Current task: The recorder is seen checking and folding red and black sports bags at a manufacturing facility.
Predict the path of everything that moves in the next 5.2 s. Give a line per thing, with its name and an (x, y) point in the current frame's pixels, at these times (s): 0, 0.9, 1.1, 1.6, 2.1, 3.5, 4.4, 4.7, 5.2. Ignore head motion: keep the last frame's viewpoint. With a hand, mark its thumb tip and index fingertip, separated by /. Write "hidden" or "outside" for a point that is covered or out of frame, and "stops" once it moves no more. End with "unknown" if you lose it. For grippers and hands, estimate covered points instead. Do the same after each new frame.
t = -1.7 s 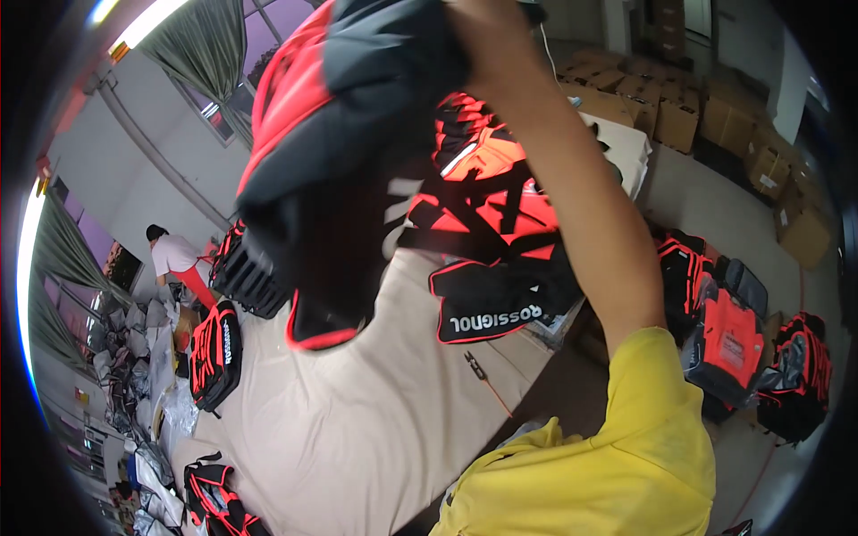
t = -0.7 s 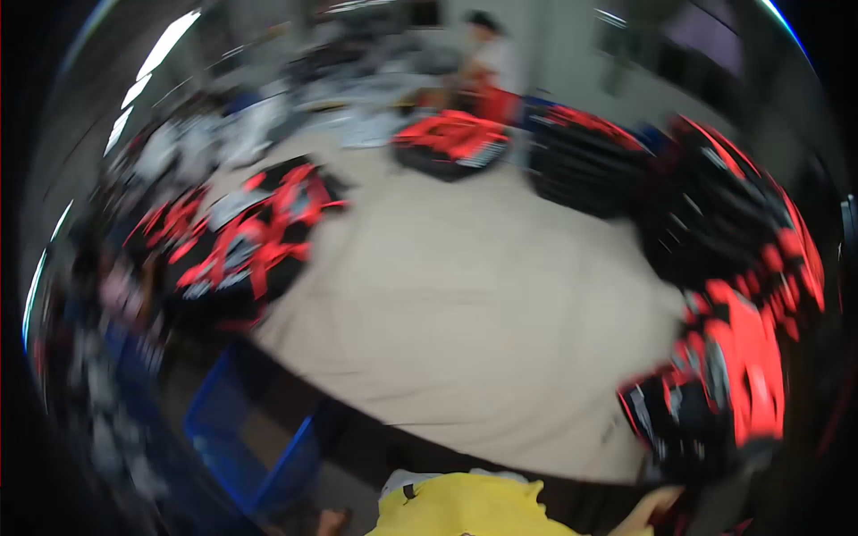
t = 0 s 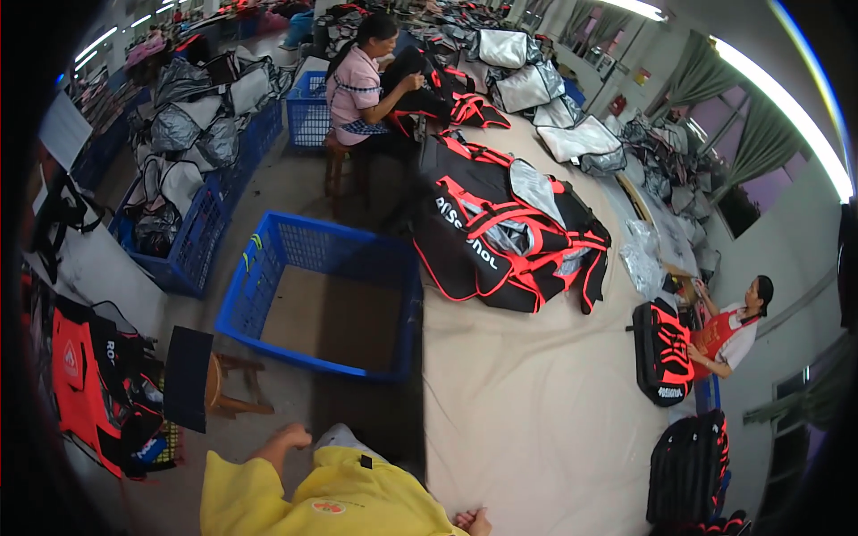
red and black sports bag with open flaps: (507, 225) (507, 225) (498, 232) (528, 324) (491, 461) (491, 482) (491, 476) (483, 482) (488, 483)
left hand: (310, 439)/(303, 444) (438, 170)/(420, 192) (451, 168)/(452, 179) (578, 393)/(578, 391) (424, 491)/(471, 480) (456, 432)/(478, 415) (503, 403)/(509, 399) (554, 415)/(548, 402) (542, 410)/(545, 418)
right hand: (483, 505)/(467, 509) (471, 507)/(456, 510) (452, 529)/(437, 530) outside outside (557, 413)/(574, 401) (510, 420)/(517, 417) (529, 433)/(538, 427) (564, 413)/(552, 430)

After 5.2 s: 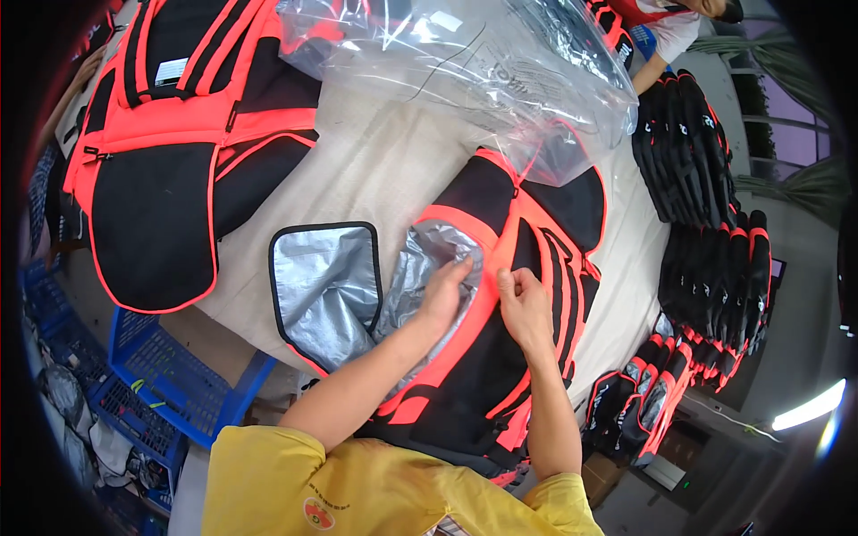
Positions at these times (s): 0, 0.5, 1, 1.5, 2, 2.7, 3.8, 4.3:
red and black sports bag with open flaps: (480, 328) (492, 337) (491, 345) (490, 334) (472, 327) (476, 338) (492, 320) (502, 329)
left hand: (468, 259)/(480, 256) (489, 321)/(485, 280) (481, 337)/(488, 300) (455, 336)/(460, 315) (267, 272)/(261, 263) (357, 336)/(358, 333) (363, 351)/(335, 350) (333, 216)/(341, 217)
right hand: (505, 265)/(503, 285) (524, 283)/(525, 305) (535, 285)/(534, 307) (533, 274)/(529, 292) (515, 263)/(515, 287) (512, 262)/(511, 283) (411, 372)/(424, 373) (463, 393)/(474, 376)

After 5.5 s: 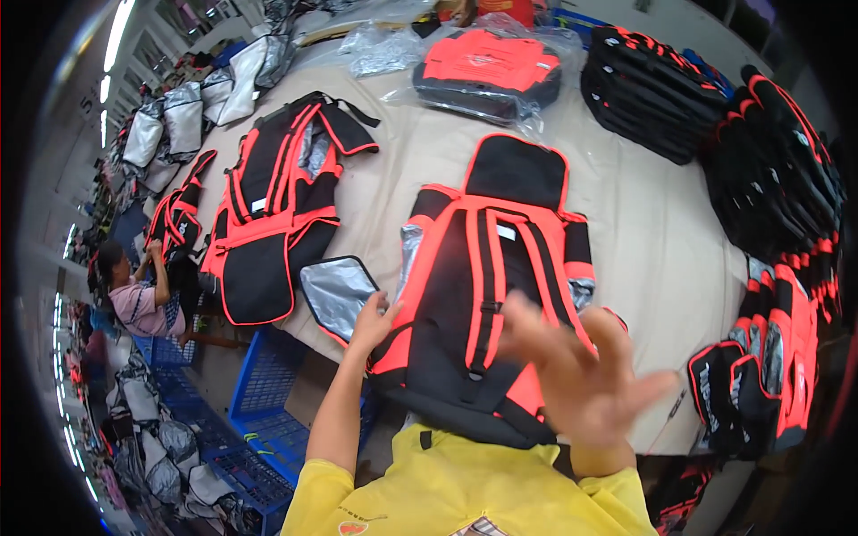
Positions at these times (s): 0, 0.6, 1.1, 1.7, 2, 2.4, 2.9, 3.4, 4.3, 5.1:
red and black sports bag with open flaps: (480, 308) (489, 292) (492, 293) (494, 287) (484, 290) (488, 304) (487, 304) (486, 306) (491, 306) (486, 294)
left hand: (402, 303)/(385, 296) (464, 265)/(453, 238) (462, 268)/(452, 240) (467, 267)/(456, 240) (455, 269)/(444, 242) (451, 269)/(441, 240) (453, 271)/(446, 244) (455, 266)/(445, 238) (459, 262)/(451, 237) (481, 378)/(475, 368)
right hand: (525, 424)/(541, 308) (459, 330)/(475, 302) (556, 227)/(564, 225) (566, 167)/(582, 168) (547, 258)/(532, 250) (539, 291)/(541, 290) (544, 295)/(549, 295) (551, 284)/(553, 284) (568, 216)/(575, 210) (466, 386)/(475, 374)

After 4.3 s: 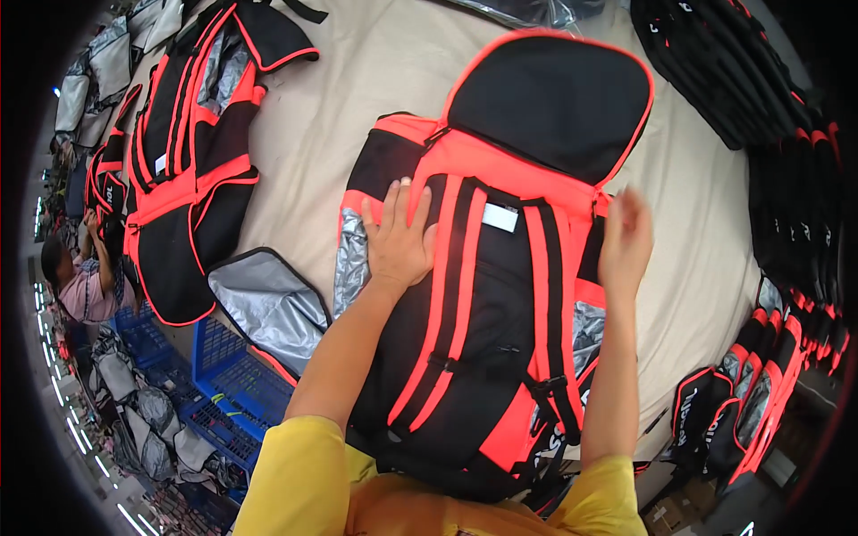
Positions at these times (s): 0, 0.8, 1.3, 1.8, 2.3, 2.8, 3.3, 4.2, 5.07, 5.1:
red and black sports bag with open flaps: (476, 301) (470, 285) (464, 299) (443, 374) (460, 362) (483, 382) (466, 352) (460, 303) (467, 294) (466, 295)
left hand: (434, 228)/(426, 189) (455, 399)/(448, 381) (484, 395)/(474, 347) (379, 411)/(424, 403) (420, 441)/(420, 404) (428, 432)/(435, 402) (262, 352)/(242, 299) (356, 176)/(394, 194) (366, 199)/(407, 192) (366, 198)/(407, 191)
right hand: (616, 203)/(624, 192) (436, 405)/(447, 390) (434, 384)/(441, 367) (443, 452)/(443, 436) (404, 453)/(417, 440) (367, 465)/(382, 455) (392, 432)/(412, 393) (420, 301)/(446, 269) (441, 308)/(463, 277) (441, 307)/(463, 276)

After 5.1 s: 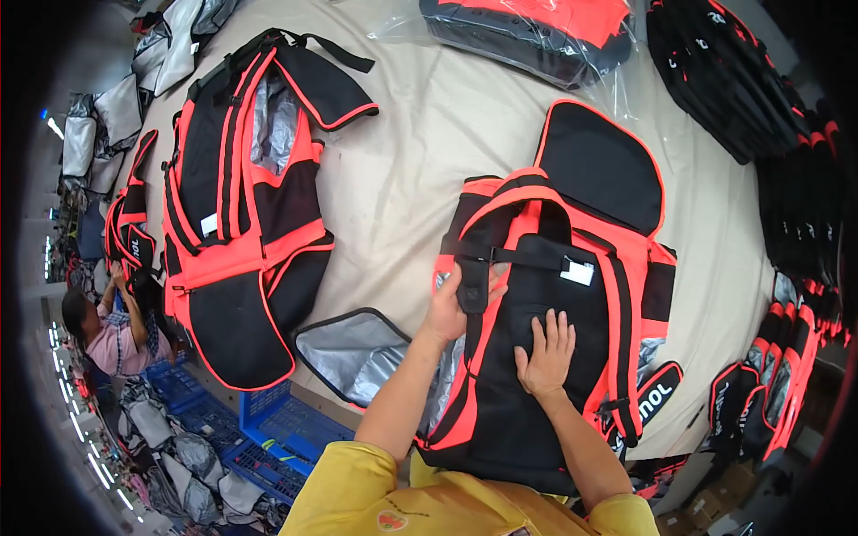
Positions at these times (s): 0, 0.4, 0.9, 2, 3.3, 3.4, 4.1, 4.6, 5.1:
red and black sports bag with open flaps: (540, 335) (529, 349) (509, 398) (511, 494) (584, 436) (562, 386) (549, 368) (560, 378) (554, 355)
left hand: (454, 262)/(488, 251) (586, 362)/(552, 306) (517, 469)/(498, 461) (568, 528)/outside (423, 458)/(407, 426) (459, 456)/(457, 430) (517, 416)/(503, 387) (520, 344)/(508, 301) (481, 322)/(471, 284)
right hand: (520, 348)/(538, 319) (540, 352)/(552, 323) (597, 383)/(574, 371) (560, 534)/(575, 467) (610, 530)/(611, 519) outside (644, 516)/(651, 500) (623, 414)/(655, 390) (662, 328)/(631, 318)

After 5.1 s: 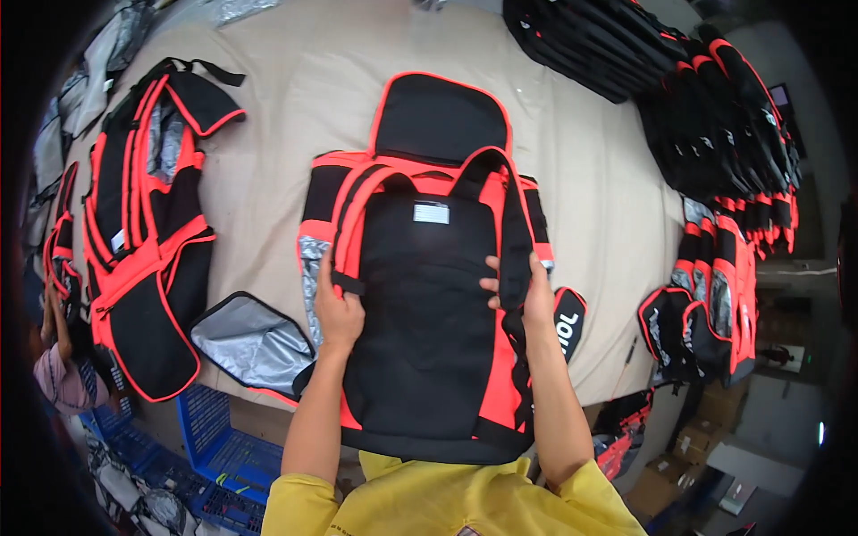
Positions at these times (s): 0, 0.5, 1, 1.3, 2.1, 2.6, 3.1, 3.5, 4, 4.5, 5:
red and black sports bag with open flaps: (424, 301) (425, 301) (422, 294) (424, 301) (463, 336) (498, 353) (478, 346) (446, 332) (440, 329) (429, 319) (443, 375)
left hand: (345, 284)/(327, 247) (346, 280)/(327, 249) (356, 286)/(330, 250) (428, 358)/(420, 335) (343, 258)/(374, 244) (444, 345)/(477, 309) (355, 340)/(403, 351) (332, 324)/(352, 315) (361, 334)/(373, 332) (380, 336)/(385, 342) (445, 420)/(436, 391)
right hand: (535, 251)/(502, 252) (540, 265)/(505, 265) (499, 296)/(487, 282) (425, 381)/(449, 320) (489, 436)/(524, 403) (495, 449)/(515, 426) (500, 429)/(516, 408) (476, 416)/(489, 404) (432, 419)/(419, 384) (531, 432)/(534, 426) (577, 489)/(542, 466)

